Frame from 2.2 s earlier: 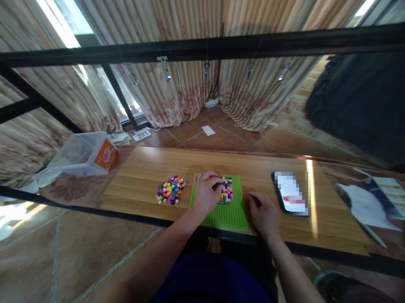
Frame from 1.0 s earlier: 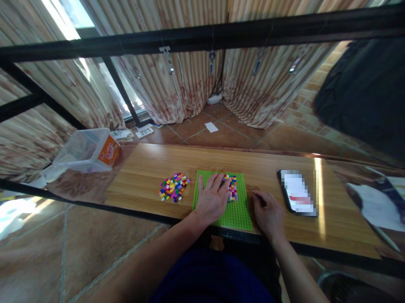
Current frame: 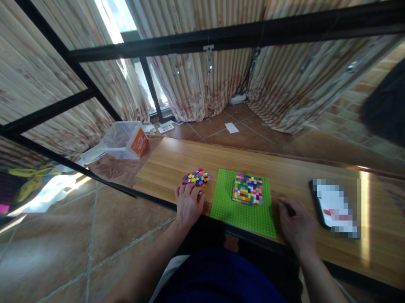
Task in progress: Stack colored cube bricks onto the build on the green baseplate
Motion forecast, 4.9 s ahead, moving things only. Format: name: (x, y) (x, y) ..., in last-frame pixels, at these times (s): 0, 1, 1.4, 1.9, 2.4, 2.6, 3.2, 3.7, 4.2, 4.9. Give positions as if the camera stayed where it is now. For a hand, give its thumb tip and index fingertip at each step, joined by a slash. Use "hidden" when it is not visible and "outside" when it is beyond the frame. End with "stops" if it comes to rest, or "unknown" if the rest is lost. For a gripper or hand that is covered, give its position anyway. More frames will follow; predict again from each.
left hand: (202, 194)/(202, 191) (236, 185)/(242, 185) (248, 182)/(252, 183) (245, 182)/(248, 178) (244, 182)/(246, 177) (245, 183)/(246, 176) (191, 201)/(196, 196) (197, 195)/(199, 197) (205, 193)/(207, 194) (241, 183)/(244, 184)

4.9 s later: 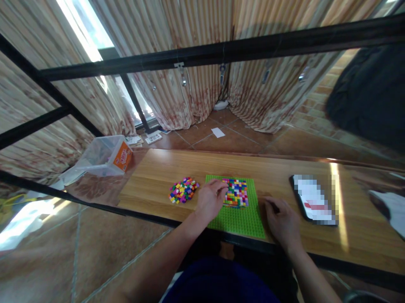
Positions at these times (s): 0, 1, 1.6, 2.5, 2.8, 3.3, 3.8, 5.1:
left hand: (226, 188)/(230, 189) (228, 188)/(228, 184) (183, 204)/(188, 202) (169, 198)/(172, 191) (167, 201)/(172, 195) (171, 200)/(172, 199) (172, 202)/(172, 195) (176, 202)/(180, 199)

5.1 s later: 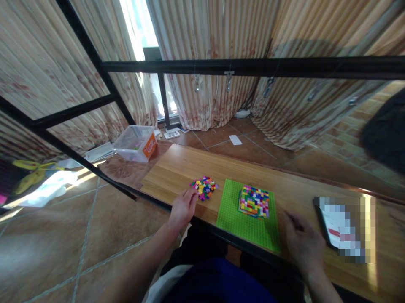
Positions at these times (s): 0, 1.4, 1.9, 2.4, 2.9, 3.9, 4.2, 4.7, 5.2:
small pink brick: hidden (222, 211) (217, 206) (217, 206) (217, 207) (229, 205) (236, 206) (283, 208) (289, 217)
left hand: (197, 196)/(200, 194) (224, 213)/(225, 216) (217, 208)/(217, 209) (217, 208)/(217, 209) (217, 209)/(217, 209) (229, 209)/(233, 208) (234, 209)/(238, 209) (241, 192)/(245, 195) (242, 191)/(243, 190)
right hand: (284, 215)/(283, 213) (257, 208)/(252, 201) (250, 194)/(247, 190) (254, 191)/(253, 188) (248, 187)/(249, 186) (234, 208)/(226, 204) (239, 209)/(231, 205) (283, 209)/(279, 208) (289, 217)/(284, 216)

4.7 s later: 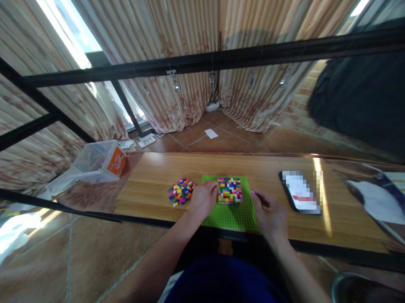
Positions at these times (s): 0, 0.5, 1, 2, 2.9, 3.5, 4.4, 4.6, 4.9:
small pink brick: (252, 192) (259, 198) (258, 198) hidden hidden hidden hidden hidden hidden
left hand: (216, 187)/(220, 189) (217, 186)/(218, 184) (218, 185)/(222, 182) (220, 181)/(221, 179) (219, 181)/(222, 179) (219, 181)/(222, 180) (215, 180)/(218, 175) (200, 189)/(204, 186) (178, 211)/(180, 205)
right hand: (252, 193)/(250, 193) (258, 199)/(256, 199) (259, 200)/(256, 199) (242, 190)/(238, 189) (240, 192)/(236, 191) (241, 187)/(239, 190) (244, 183)/(243, 185) (259, 189)/(257, 191) (248, 217)/(252, 206)

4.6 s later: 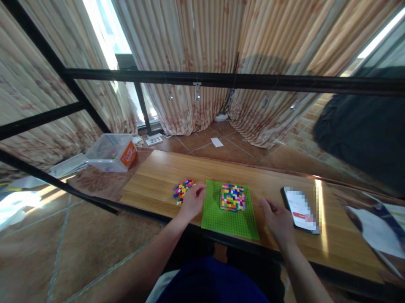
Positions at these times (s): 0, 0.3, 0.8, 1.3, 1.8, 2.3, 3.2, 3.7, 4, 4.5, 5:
small blue brick: hidden hidden (176, 196) (195, 207) (227, 230) (239, 198) (239, 194) (240, 192) hidden hidden hidden
left hand: (205, 191)/(209, 189) (181, 208)/(184, 204) (171, 201)/(177, 195) (193, 209)/(196, 209) (229, 232)/(228, 236) (231, 211)/(233, 204) (241, 208)/(241, 194) (241, 209)/(240, 194) (239, 214)/(239, 198) (180, 209)/(179, 204) (181, 205)/(182, 205)
right hand: (262, 199)/(260, 202) (248, 224)/(253, 215) (240, 230)/(246, 219) (234, 228)/(231, 219) (231, 234)/(223, 227) (241, 201)/(237, 199) unknown

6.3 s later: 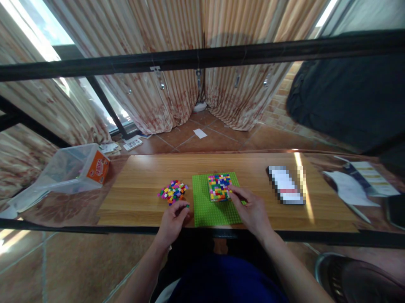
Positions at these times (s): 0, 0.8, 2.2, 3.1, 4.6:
right hand: (231, 195)/(226, 190) (223, 185)/(222, 183) (196, 209)/(189, 206) (203, 201)/(197, 200) (224, 185)/(222, 183)

